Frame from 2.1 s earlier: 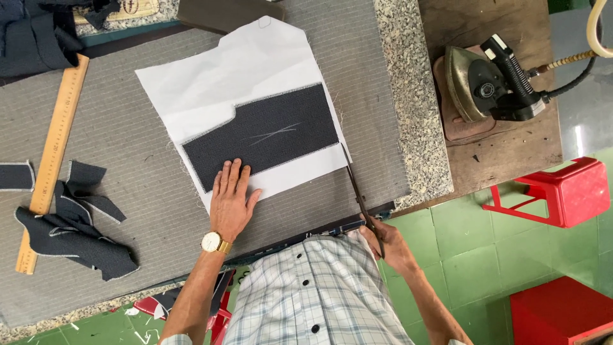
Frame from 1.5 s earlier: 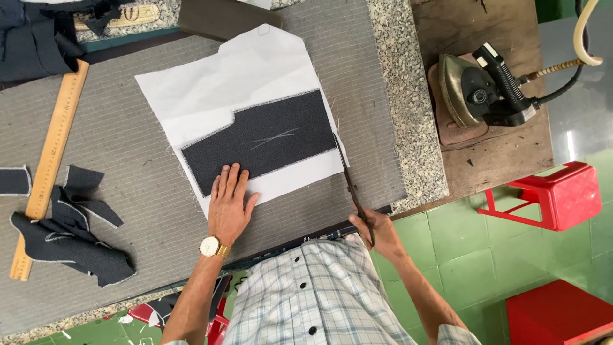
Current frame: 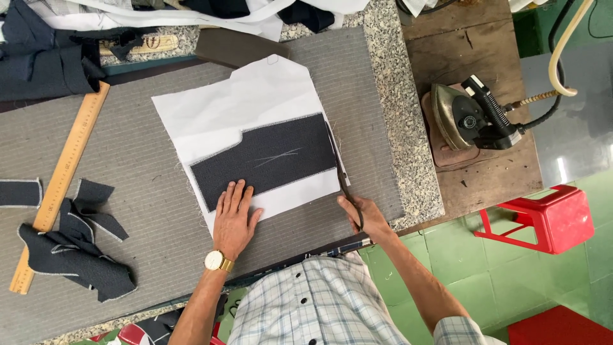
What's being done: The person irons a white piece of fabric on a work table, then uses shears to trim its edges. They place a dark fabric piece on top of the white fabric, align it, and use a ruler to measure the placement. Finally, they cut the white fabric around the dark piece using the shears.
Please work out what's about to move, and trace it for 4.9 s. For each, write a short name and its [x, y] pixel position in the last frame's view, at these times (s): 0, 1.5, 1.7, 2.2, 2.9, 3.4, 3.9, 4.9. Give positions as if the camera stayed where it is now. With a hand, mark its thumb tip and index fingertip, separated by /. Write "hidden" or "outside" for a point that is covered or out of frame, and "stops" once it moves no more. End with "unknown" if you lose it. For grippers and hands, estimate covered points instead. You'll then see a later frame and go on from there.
large black tailor's shears: [342, 179] [398, 195] [435, 211] [428, 170] [387, 111] [367, 98] [364, 96] [349, 99]
thin white fabric strip: [341, 163] [341, 163] [345, 135] [463, 249] hidden hidden hidden hidden
left hand: [262, 210]/[252, 189] [342, 190]/[336, 165] [367, 176]/[350, 148] [412, 210]/[403, 207] [314, 189]/[300, 173] stops
right hand: [339, 198]/[340, 203] [396, 223]/[384, 220] [425, 244]/[415, 232] [440, 196]/[429, 187] [409, 113]/[399, 113] [392, 102]/[386, 95] [394, 103]/[385, 95] [374, 107]/[368, 99]

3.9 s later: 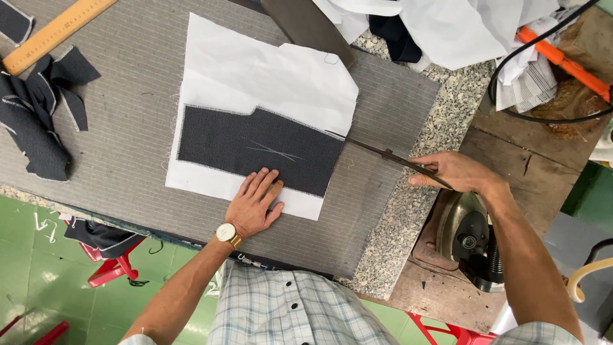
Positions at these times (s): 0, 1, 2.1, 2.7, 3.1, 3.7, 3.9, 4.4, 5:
large black tailor's shears: [390, 156] [375, 149] [342, 138] [328, 129] [324, 129] [324, 117] [319, 101] [310, 77] [311, 73]
right hand: [410, 185]/[411, 168] [390, 175]/[393, 160] [352, 161]/[363, 151] [343, 151]/[349, 143] [342, 152]/[348, 146] [344, 135]/[350, 128] [340, 121]/[342, 105] [339, 92]/[332, 69] [341, 86]/[335, 53]

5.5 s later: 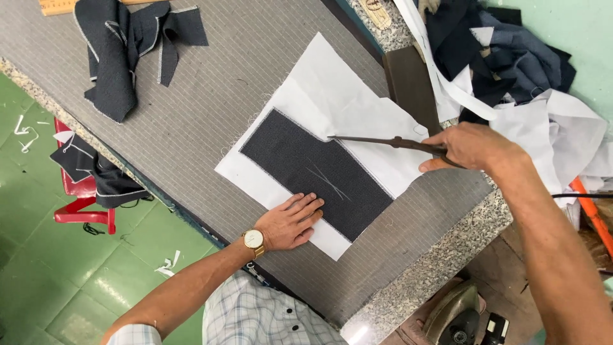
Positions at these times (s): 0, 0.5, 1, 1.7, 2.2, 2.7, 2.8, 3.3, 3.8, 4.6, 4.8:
large black tailor's shears: [399, 143] [383, 165] [372, 172] [356, 161] [336, 150] [320, 140] [329, 148] [398, 271] [387, 278] [380, 275] [379, 273]
large white fabric offcut: [351, 112] [351, 112] [351, 112] [351, 112] [351, 112] [351, 112] [351, 112] [358, 116] [380, 132] [458, 162] [518, 148]
left hand: [315, 231]/[322, 213] [312, 232]/[324, 212] [312, 232]/[323, 212] [312, 232]/[323, 213] [311, 233]/[322, 214] [313, 234]/[323, 216] [315, 238]/[322, 215] [306, 86]/[307, 80] [369, 130]/[347, 108] [483, 188]/[498, 173] [557, 195]/[554, 154]
right hand: [419, 172]/[421, 144] [391, 193]/[399, 180] [382, 199]/[384, 191] [366, 187]/[372, 180] [340, 179]/[349, 180] [319, 170]/[330, 171] [327, 177]/[338, 172] [379, 294]/[372, 275] [370, 298]/[363, 281] [365, 296]/[359, 279] [363, 296]/[358, 280]

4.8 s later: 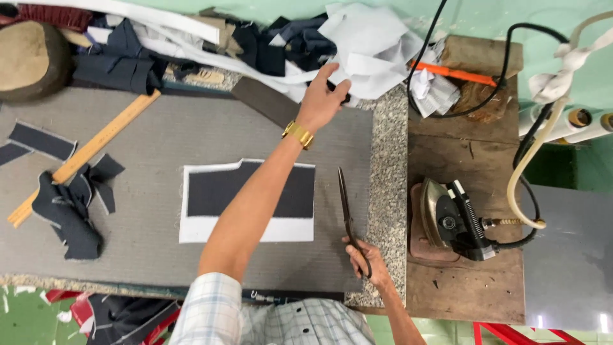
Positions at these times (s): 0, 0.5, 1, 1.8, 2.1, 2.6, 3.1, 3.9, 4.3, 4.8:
large black tailor's shears: [348, 223] [356, 217] [317, 256] [180, 301] [176, 303] [172, 289] [171, 284] [170, 276] [169, 261] [169, 248]
left hand: [347, 80]/[338, 64] [178, 263]/[178, 256] [138, 270]/[141, 261] [144, 248]/[145, 244] [145, 246]/[146, 244] [173, 241]/[177, 243] stops
right hand: [348, 248]/[341, 242] [351, 246]/[349, 232] [305, 286]/[310, 270] [175, 333]/[177, 324] [167, 331]/[170, 324] [157, 315]/[168, 307] [154, 312]/[166, 304] [156, 301]/[167, 294] [158, 283]/[168, 282] [160, 268]/[168, 270]

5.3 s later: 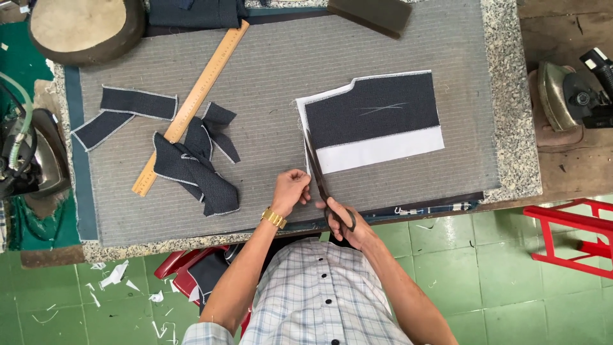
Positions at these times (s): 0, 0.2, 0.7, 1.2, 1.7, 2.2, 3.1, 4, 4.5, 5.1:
large black tailor's shears: [319, 178] [318, 175] [316, 165] [314, 155] [313, 154] [312, 149] [426, 253] [488, 175] [489, 76] [479, 80]
left hand: [309, 179]/[310, 181] [309, 180]/[310, 183] [309, 180]/[309, 183] [309, 181]/[309, 182] [310, 180]/[309, 183] [308, 178]/[307, 182] [301, 186]/[303, 173] [297, 205]/[288, 208] [319, 222]/[311, 241] [299, 133]/[299, 110]
right hand: [330, 197]/[318, 206] [328, 192]/[317, 201] [319, 183]/[317, 194] [320, 170]/[314, 185] [317, 169]/[315, 183] [310, 167]/[313, 180] [430, 273]/[408, 264] [477, 200]/[474, 198] [480, 104]/[496, 97] [459, 131]/[465, 117]

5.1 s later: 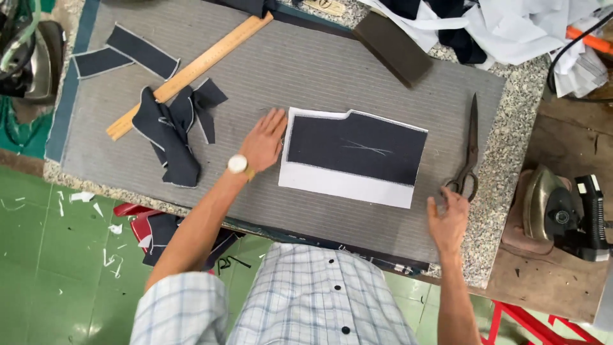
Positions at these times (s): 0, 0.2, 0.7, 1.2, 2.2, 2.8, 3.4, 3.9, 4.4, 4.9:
dark fabric panel with white stitched edges: [167, 140] [167, 140] [168, 141] [165, 138] [368, 151] [367, 146] [325, 117] [325, 121] [319, 120] [364, 145]
left hand: [279, 141]/[287, 119] [266, 202]/[271, 184] [195, 169]/[180, 178] [162, 157]/[156, 170] [313, 142]/[310, 153] [332, 150]/[330, 166] [328, 134]/[326, 121] [291, 132]/[279, 119] [279, 128]/[277, 124] [304, 172]/[307, 165]
right hand: [430, 200]/[441, 189] [415, 202]/[425, 191] [400, 185]/[401, 176] [411, 212]/[410, 205] [420, 181]/[417, 177] [345, 155]/[335, 163] [369, 122]/[355, 121] [353, 138]/[361, 127] [348, 112]/[349, 113] [402, 178]/[398, 180]

